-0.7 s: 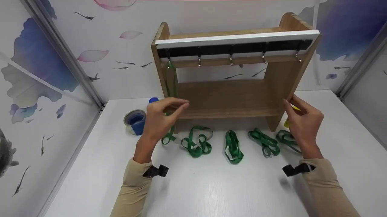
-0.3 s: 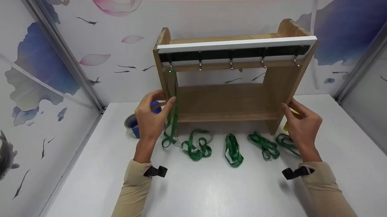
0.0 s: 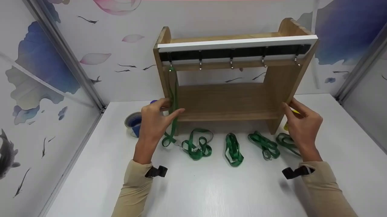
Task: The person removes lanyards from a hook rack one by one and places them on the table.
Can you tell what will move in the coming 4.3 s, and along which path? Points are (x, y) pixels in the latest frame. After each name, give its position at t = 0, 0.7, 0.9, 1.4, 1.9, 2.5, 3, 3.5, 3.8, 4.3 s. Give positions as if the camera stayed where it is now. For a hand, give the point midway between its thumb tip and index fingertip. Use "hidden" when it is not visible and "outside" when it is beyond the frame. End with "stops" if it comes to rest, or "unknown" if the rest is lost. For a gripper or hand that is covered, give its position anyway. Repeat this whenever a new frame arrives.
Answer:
green lanyard: (174, 107) (169, 105) (168, 119) (167, 125) (167, 139) (174, 151) (170, 150) (171, 158) (165, 149) (164, 151)
left hand: (181, 105) (168, 98) (167, 99) (166, 105) (171, 117) (182, 141) (173, 143) (186, 145) (173, 138) (169, 143)

